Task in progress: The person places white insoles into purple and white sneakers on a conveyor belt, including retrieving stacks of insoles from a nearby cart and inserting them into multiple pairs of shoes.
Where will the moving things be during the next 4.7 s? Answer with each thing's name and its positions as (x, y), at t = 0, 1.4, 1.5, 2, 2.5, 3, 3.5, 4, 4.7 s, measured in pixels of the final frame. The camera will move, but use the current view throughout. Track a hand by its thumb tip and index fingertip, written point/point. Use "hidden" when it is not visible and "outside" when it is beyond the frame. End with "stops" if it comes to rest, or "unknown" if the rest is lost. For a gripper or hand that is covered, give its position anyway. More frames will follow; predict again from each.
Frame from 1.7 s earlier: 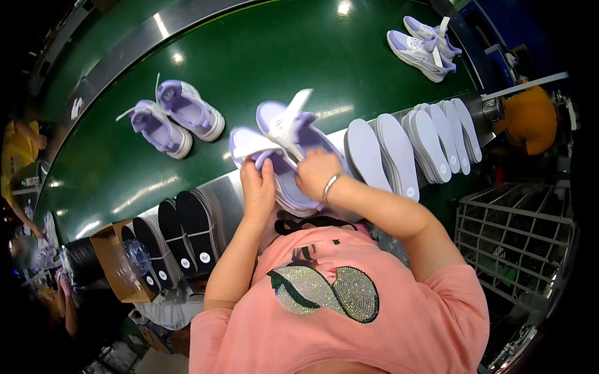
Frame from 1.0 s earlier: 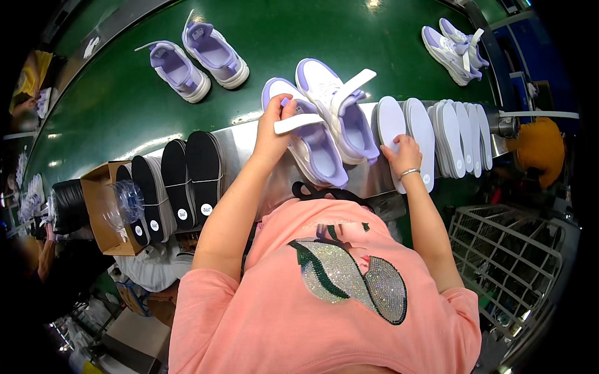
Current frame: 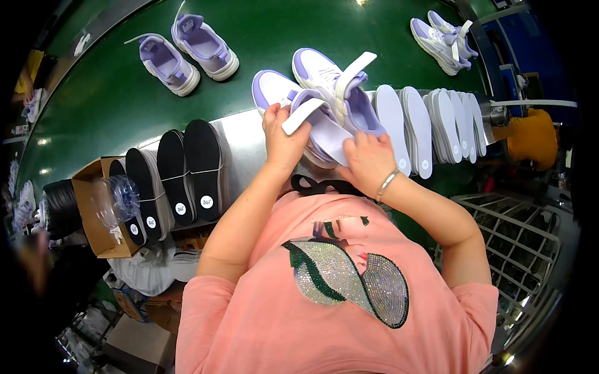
purple and white sneaker: (294, 118) (292, 118) (293, 118) (297, 119) (300, 124) (265, 108) stops
purple and white sneaker: (337, 95) (337, 95) (337, 95) (337, 95) (337, 95) (337, 95) (324, 104) (323, 110) (323, 113)
white insole: (334, 140) hidden hidden (317, 136) (280, 128) stops
white insole: (418, 130) (418, 130) (418, 130) (418, 130) (418, 130) (418, 130) (418, 130) (413, 128) (348, 121)
left hand: (305, 124)/(290, 107) (313, 121)/(297, 99) (313, 120)/(297, 98) (301, 117)/(297, 103) (281, 92)/(292, 100) (323, 146)/(316, 126) (93, 195)/(76, 201) (342, 100)/(333, 77) (329, 97)/(323, 94)
right hand: (347, 157)/(351, 147) (323, 149)/(317, 141) (330, 157)/(324, 148) (326, 161)/(326, 152) (304, 110)/(302, 108) (342, 138)/(342, 132) (356, 153)/(360, 142) (412, 140)/(424, 135) (354, 143)/(360, 136)

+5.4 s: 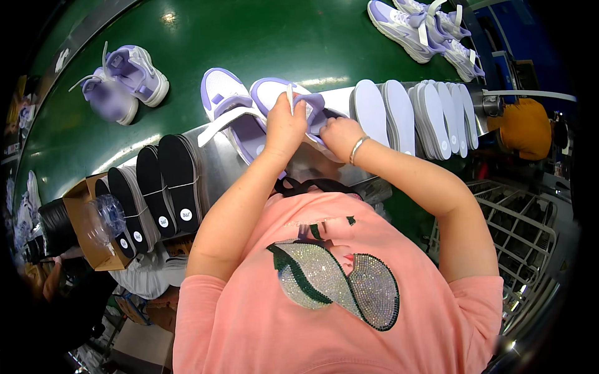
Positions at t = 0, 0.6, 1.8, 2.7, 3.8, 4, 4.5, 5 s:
purple and white sneaker: (298, 116) (299, 116) (311, 123) (287, 115) (179, 52) stops
purple and white sneaker: (402, 32) (402, 32) (402, 32) (402, 32) (387, 25) (385, 22) (308, 95) (309, 132)
purple and white sneaker: (418, 14) (418, 14) (418, 14) (418, 14) (407, 10) (407, 14) (313, 79) (313, 98)
white insole: (318, 125) hidden (330, 141) (330, 141) hidden hidden hidden hidden
white insole: (372, 117) (372, 117) (372, 117) (372, 117) (372, 117) (372, 117) (372, 117) (380, 130)
left hand: (301, 102)/(295, 98) (302, 100)/(295, 95) (308, 92)/(300, 90) (153, 189)/(120, 185) (274, 118)/(258, 101) (283, 116)/(270, 102) (273, 115)/(243, 92) (268, 126)/(246, 101)
right hand: (331, 146)/(332, 141) (333, 147)/(334, 140) (337, 115)/(334, 118) (312, 153)/(314, 141) (398, 41)/(404, 36) (390, 36)/(391, 34) (298, 116)/(300, 108) (356, 122)/(362, 113)

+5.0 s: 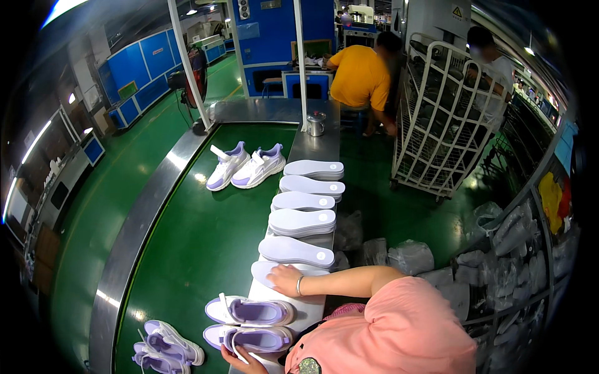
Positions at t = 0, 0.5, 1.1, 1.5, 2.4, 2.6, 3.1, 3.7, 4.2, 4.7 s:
purple and white sneaker: (247, 338) (248, 337) (249, 340) (247, 342) (249, 341) (249, 342) (249, 341) (254, 343) (252, 345) (247, 358)
white insole: (288, 276) (289, 276) (254, 338) (256, 340) hidden hidden hidden (234, 361) stops
left hand: (244, 347)/(224, 347) (240, 340)/(224, 339) (235, 339)/(230, 338) (232, 341)/(230, 341) (239, 342)/(231, 342) (240, 342)/(231, 342) (243, 345)/(231, 344) (225, 346)/(234, 341) (225, 346)/(237, 344) (214, 365)/(223, 363)
right hand: (276, 290)/(272, 282) (285, 288)/(282, 274) (268, 344)/(264, 336) (283, 338)/(271, 334) (247, 364)/(249, 364) (252, 358)/(255, 359) (268, 345)/(271, 346) (239, 338)/(233, 338) (287, 346)/(273, 345) (285, 345)/(268, 345)

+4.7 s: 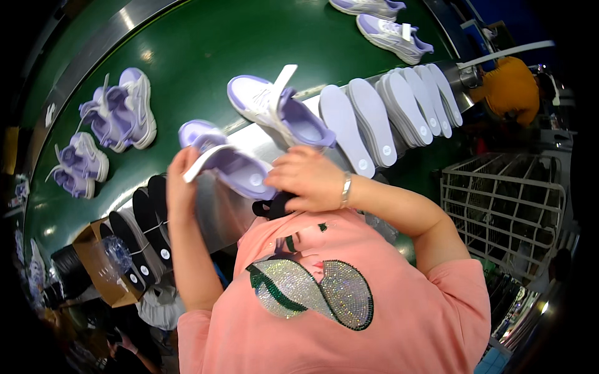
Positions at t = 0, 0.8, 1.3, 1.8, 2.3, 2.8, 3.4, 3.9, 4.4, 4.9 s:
purple and white sneaker: (225, 161) (220, 153) (220, 153) (220, 153) (220, 153) (220, 153) (220, 153) (220, 153) (220, 153) (217, 129)
purple and white sneaker: (280, 113) (288, 132) (291, 139) (294, 137) (299, 135) (299, 135) (302, 135) (306, 135) (304, 134) (265, 133)
white insole: (373, 122) (373, 140) (352, 158) (322, 151) (316, 138) (317, 141) (320, 146) stops
left hand: (189, 144)/(199, 148) (282, 107)/(270, 104) (284, 121)/(271, 115) (293, 124)/(281, 120) (300, 125)/(288, 119) (299, 122)/(287, 116) (298, 127)/(288, 119) (305, 119)/(295, 121) (292, 134)/(277, 119) (261, 136)/(238, 115)
right hand: (292, 193)/(276, 175) (382, 141)/(382, 153) (345, 156)/(346, 165) (338, 174)/(338, 158) (318, 160)/(321, 158) (319, 159)/(320, 157) (339, 174)/(330, 160) (345, 180)/(341, 171) (334, 169)/(331, 157) (305, 150)/(300, 138)

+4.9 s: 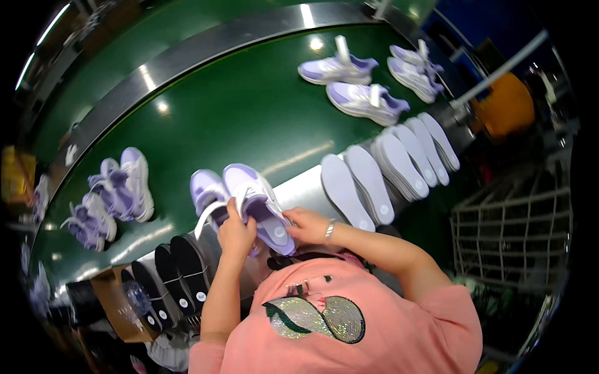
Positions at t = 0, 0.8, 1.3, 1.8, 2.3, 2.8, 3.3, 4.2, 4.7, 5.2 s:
purple and white sneaker: (215, 204) (162, 163) stops
purple and white sneaker: (258, 208) (193, 154) stops
purple and white sneaker: (367, 103) (361, 100) (326, 93) (272, 190) (259, 202) stops
purple and white sneaker: (337, 68) (340, 69) (324, 70) (273, 164) (276, 223) stops
left hand: (251, 217)/(229, 198) (258, 239)/(238, 231) (263, 238)/(242, 225) (286, 287)/(271, 276) outside outside outside outside outside outside
right hand: (292, 227)/(288, 214) (382, 87)/(380, 82) (345, 73)/(344, 68) (290, 163)/(294, 158) (196, 263)/(197, 257) outside outside outside outside outside

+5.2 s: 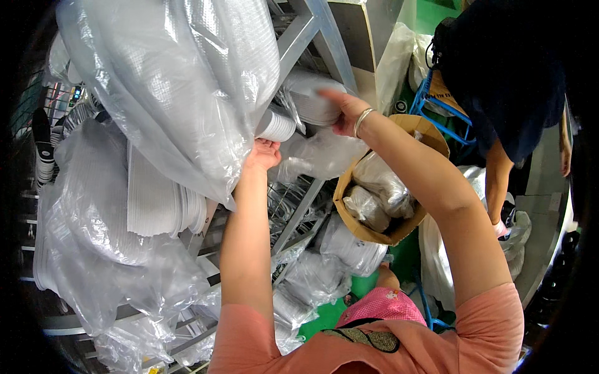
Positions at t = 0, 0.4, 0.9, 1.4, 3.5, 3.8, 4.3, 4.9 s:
stack of white insoles: (274, 124) (286, 177) (311, 295) (363, 373) hidden hidden hidden hidden
stack of white insoles: (314, 98) (360, 151) (357, 339) outside hidden hidden outside outside
left hand: (254, 119)/(266, 125) (284, 209)/(287, 188) (301, 342)/(317, 314) outside/(350, 371) outside unknown
right hand: (317, 91)/(320, 100) (403, 187)/(393, 166) (359, 355)/(380, 321) outside unknown

